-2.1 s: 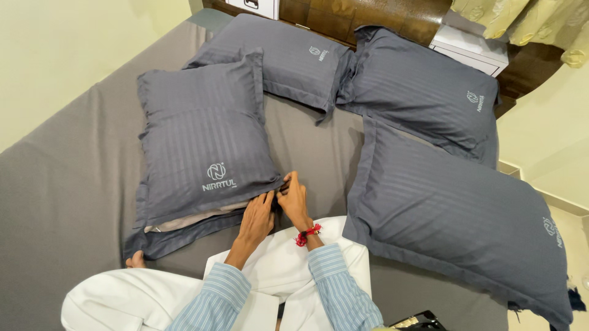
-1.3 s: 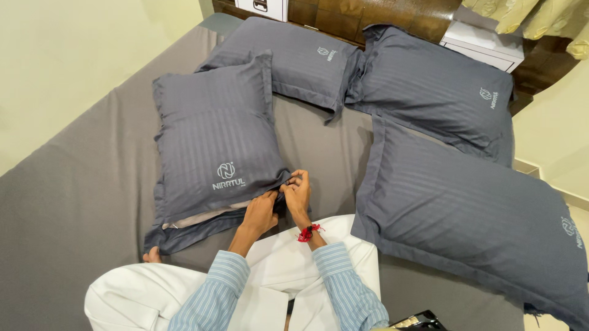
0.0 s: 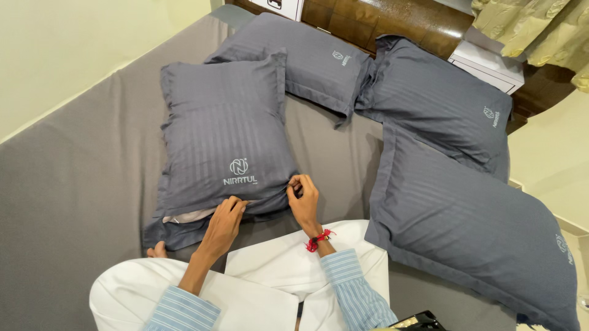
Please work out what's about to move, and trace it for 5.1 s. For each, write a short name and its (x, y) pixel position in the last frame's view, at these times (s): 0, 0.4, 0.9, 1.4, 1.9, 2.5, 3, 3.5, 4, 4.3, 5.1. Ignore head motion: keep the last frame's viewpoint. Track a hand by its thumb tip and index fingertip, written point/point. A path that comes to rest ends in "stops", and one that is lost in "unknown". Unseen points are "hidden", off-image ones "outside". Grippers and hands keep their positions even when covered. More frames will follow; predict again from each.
pillow in a grey striped pillowcase: (227, 144) (226, 145) (226, 146) (228, 147) (229, 145) (226, 143) (218, 146) (213, 138) (212, 142) (215, 143) (218, 142)
left hand: (244, 211)/(246, 204) (242, 212)/(244, 204) (239, 214)/(238, 211) (243, 215)/(241, 209) (234, 214)/(232, 209) (242, 215)/(232, 211) (233, 206)/(230, 204) (226, 202)/(221, 208) (224, 205)/(223, 201) (220, 204)/(221, 203) (223, 200)/(220, 198)
right hand: (289, 186)/(292, 184) (270, 205)/(265, 198) (276, 198)/(270, 194) (269, 208)/(267, 205) (258, 216)/(258, 209) (259, 204)/(258, 198) (250, 201)/(241, 172) (229, 196)/(219, 151) (238, 205)/(219, 175) (243, 200)/(222, 184) (231, 201)/(230, 194)

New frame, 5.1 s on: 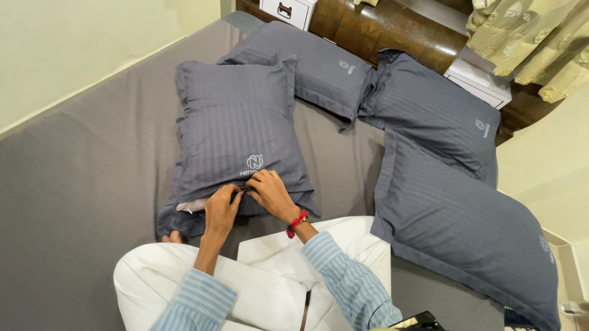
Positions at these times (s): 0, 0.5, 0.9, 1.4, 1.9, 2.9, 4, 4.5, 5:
pillow in a grey striped pillowcase: (238, 139) (241, 144) (243, 142) (242, 140) (239, 137) (242, 140) (245, 139) (250, 143) (254, 147)
left hand: (241, 193)/(237, 191) (229, 212)/(225, 200) (216, 205)/(221, 199) (219, 198)/(217, 197) (202, 202)/(206, 194) (202, 192)/(203, 177) (198, 190)/(196, 181) (196, 194)/(193, 187) (205, 208)/(200, 192)
right hand: (248, 195)/(247, 188) (251, 201)/(251, 195) (247, 196)/(245, 185) (226, 190)/(221, 162) (210, 194)/(212, 164) (221, 171)/(221, 168) (315, 185)/(314, 181) (322, 189)/(321, 184) (330, 199)/(328, 190)

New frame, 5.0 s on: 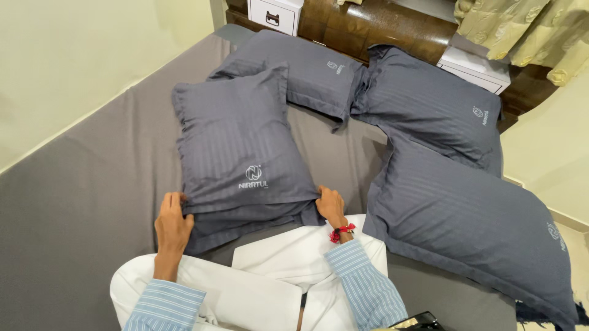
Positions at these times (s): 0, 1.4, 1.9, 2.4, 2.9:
left hand: (191, 215)/(183, 199) (218, 199)/(212, 188) (209, 189)/(207, 190) (221, 193)/(213, 188) (222, 193)/(219, 195)
right hand: (322, 198)/(319, 189) (291, 188)/(291, 174) (293, 181)/(295, 181) (290, 190)/(292, 185) (277, 191)/(278, 193)

